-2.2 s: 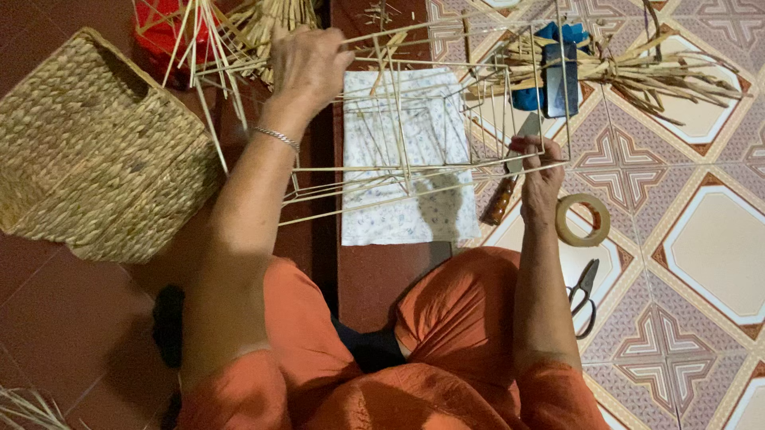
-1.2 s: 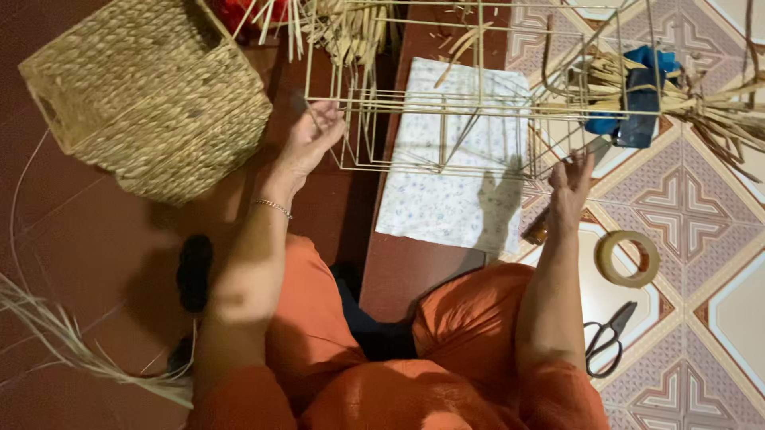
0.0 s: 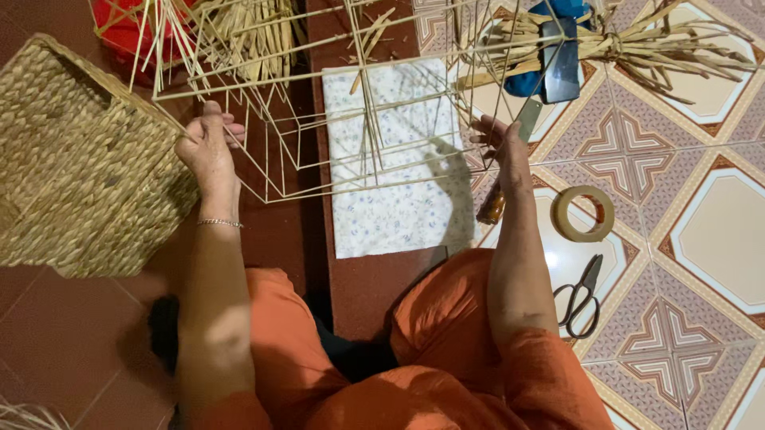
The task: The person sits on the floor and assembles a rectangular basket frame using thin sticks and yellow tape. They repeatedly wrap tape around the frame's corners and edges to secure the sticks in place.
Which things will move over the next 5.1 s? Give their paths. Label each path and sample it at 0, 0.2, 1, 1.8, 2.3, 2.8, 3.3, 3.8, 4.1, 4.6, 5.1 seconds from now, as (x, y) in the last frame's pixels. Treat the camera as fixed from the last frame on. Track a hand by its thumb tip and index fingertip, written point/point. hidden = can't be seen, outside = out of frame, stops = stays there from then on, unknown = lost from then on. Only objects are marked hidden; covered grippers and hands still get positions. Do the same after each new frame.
large rectangular basket frame: (359, 84) (356, 80) (353, 72) (365, 72) (365, 108) (362, 115) (366, 99) (363, 102) (388, 104) (606, 59) (613, 48)
nested smaller basket frames: (371, 125) (368, 122) (353, 121) (360, 126) (359, 147) (352, 152) (352, 152) (352, 152) (352, 152) (352, 152) (304, 110)
left hand: (210, 102)/(227, 118) (204, 100)/(221, 113) (240, 131)/(222, 116) (247, 147)/(268, 133) (217, 134)/(243, 142) (234, 160)/(236, 157) (221, 160)/(234, 166) (124, 148)/(177, 142) (88, 150)/(128, 145) (364, 130)/(347, 117) (338, 107)/(335, 116)
right hand: (519, 120)/(483, 117) (523, 118)/(481, 121) (526, 105)/(481, 118) (526, 115)/(510, 129) (534, 134)/(539, 105) (516, 144)/(524, 128) (551, 129)/(540, 137) (593, 153)/(558, 161) (684, 172)/(635, 184) outside/(732, 183) outside/(716, 207)

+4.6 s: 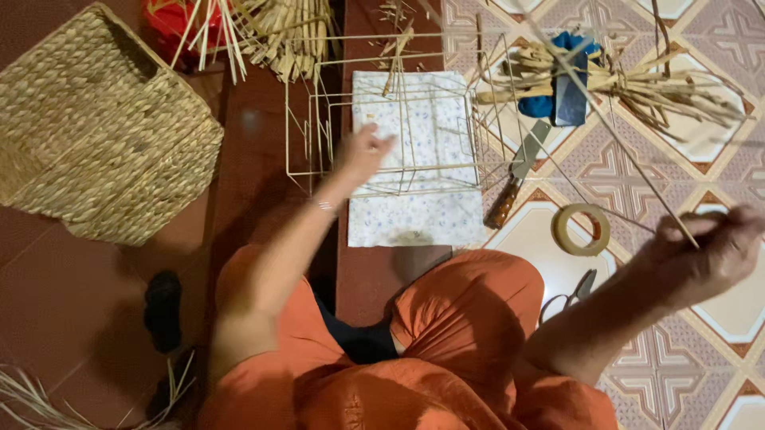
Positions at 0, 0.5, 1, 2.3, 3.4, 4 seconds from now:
large rectangular basket frame: (622, 107) (623, 102) (508, 92) (488, 74) (245, 93) (193, 107)
nested smaller basket frames: (385, 125) (362, 113) (262, 126) (296, 173) stops
white floral cloth: (414, 159) (414, 159) (414, 159) (414, 159) (414, 159) (429, 142)
left hand: (394, 141)/(378, 129) (372, 118)/(367, 126) (232, 119)/(236, 128) (246, 92)/(249, 96) (99, 146)/(120, 135) (82, 192)/(102, 179)
right hand: (762, 224)/(721, 224) (748, 243)/(702, 249) (610, 179)/(598, 165) (563, 161)/(541, 159) (472, 179)/(498, 175) (459, 185)/(474, 187)

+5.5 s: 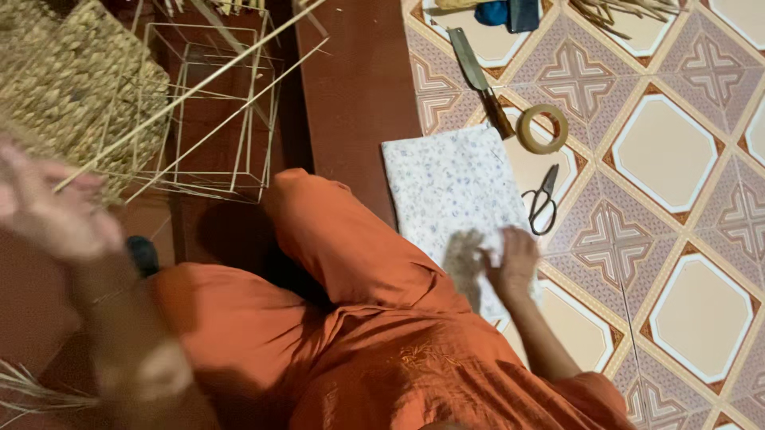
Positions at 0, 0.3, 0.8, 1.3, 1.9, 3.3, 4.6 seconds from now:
large rectangular basket frame: (155, 60) (152, 28) outside outside outside outside outside
white floral cloth: (457, 209) (460, 200) (450, 185) (461, 195) (443, 210) hidden hidden
roll of yellow tape: (541, 129) (541, 129) (541, 129) (541, 129) (541, 129) (541, 129) outside
left hand: (18, 166)/(44, 164) (65, 80)/(83, 66) (177, 53)/(196, 51) (193, 52)/(210, 54) (181, 57)/(196, 52) outside outside
right hand: (482, 253)/(502, 232) (430, 251)/(434, 220) (452, 260)/(452, 225) (462, 280)/(474, 262) (451, 254)/(457, 250) (442, 171)/(438, 178) (459, 10)/outside

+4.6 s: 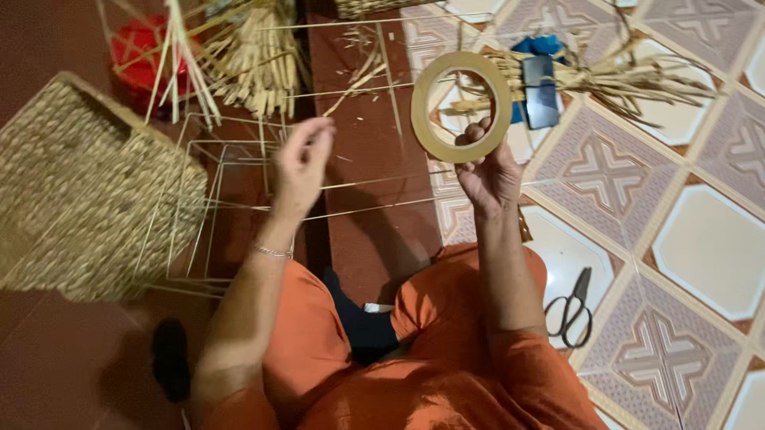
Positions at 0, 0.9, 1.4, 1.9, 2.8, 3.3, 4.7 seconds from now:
roll of yellow tape: (460, 107) (374, 166) (368, 162) (381, 171) (379, 188) (370, 171) (384, 183)
left hand: (327, 141)/(326, 124) (372, 189)/(367, 165) (371, 195)/(378, 168) (380, 191)/(379, 165) (380, 192)/(379, 182) (389, 188)/(388, 166) (386, 184)/(385, 170)
right hand: (503, 140)/(485, 123) (414, 183)/(419, 165) (413, 181)/(416, 176) (416, 173)/(420, 170) (421, 177)/(423, 180) (431, 177)/(428, 157) (440, 170)/(441, 168)

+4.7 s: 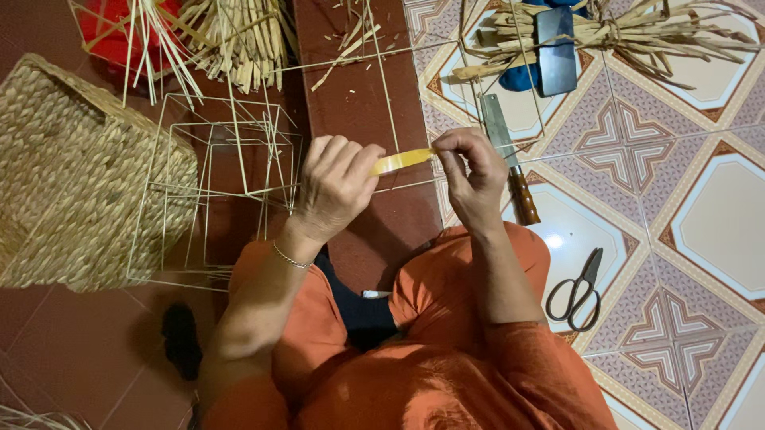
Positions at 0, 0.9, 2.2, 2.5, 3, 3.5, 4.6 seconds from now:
roll of yellow tape: (377, 165) (468, 159) (465, 154) (444, 161) (321, 175) (248, 202) (228, 189)
left hand: (381, 165)/(378, 150) (473, 167)/(471, 166) (473, 156)/(471, 157) (452, 149)/(450, 163) (301, 163)/(310, 168) (256, 185)/(251, 190) (258, 178)/(235, 182)
right hand: (441, 149)/(442, 146) (556, 132)/(567, 128) (543, 126)/(528, 133) (545, 124)/(531, 131) (555, 114)/(546, 123) (569, 108)/(563, 117) (567, 101)/(560, 114)

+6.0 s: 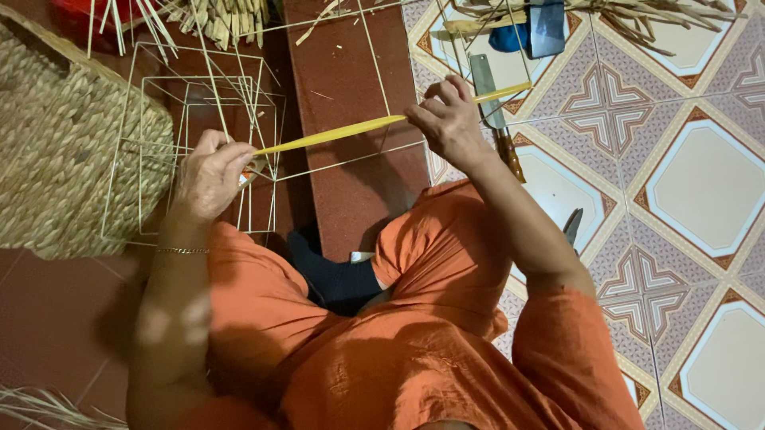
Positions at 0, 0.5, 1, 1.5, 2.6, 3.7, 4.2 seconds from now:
large rectangular basket frame: (371, 60) (371, 60) (371, 60) (390, 45) (398, 27) (411, 42) (409, 41)
roll of yellow tape: (243, 167) (246, 166) (262, 157) (256, 159) (291, 145) (301, 152) (305, 150)
knife with wooden handle: (496, 119) (496, 119) (499, 120) (525, 121) (548, 53) (558, 86) (558, 86)
dark smartphone: (546, 24) (546, 24) (546, 24) (546, 24) (579, 39) (616, 10) (616, 10)
tied bundle of dried reeds: (592, 7) (592, 7) (592, 7) (592, 7) (663, 53) (665, 2) (665, 2)
left hand: (246, 156)/(249, 148) (258, 159)/(256, 157) (264, 145)/(261, 146) (258, 143)/(258, 141) (294, 150)/(292, 147) (315, 152)/(315, 148) (322, 143)/(319, 143)
right hand: (409, 111)/(406, 108) (511, 102)/(529, 100) (506, 153)/(529, 140) (527, 165)/(545, 165) (545, 87)/(562, 65) (449, 103)/(452, 107) (424, 102)/(424, 102)

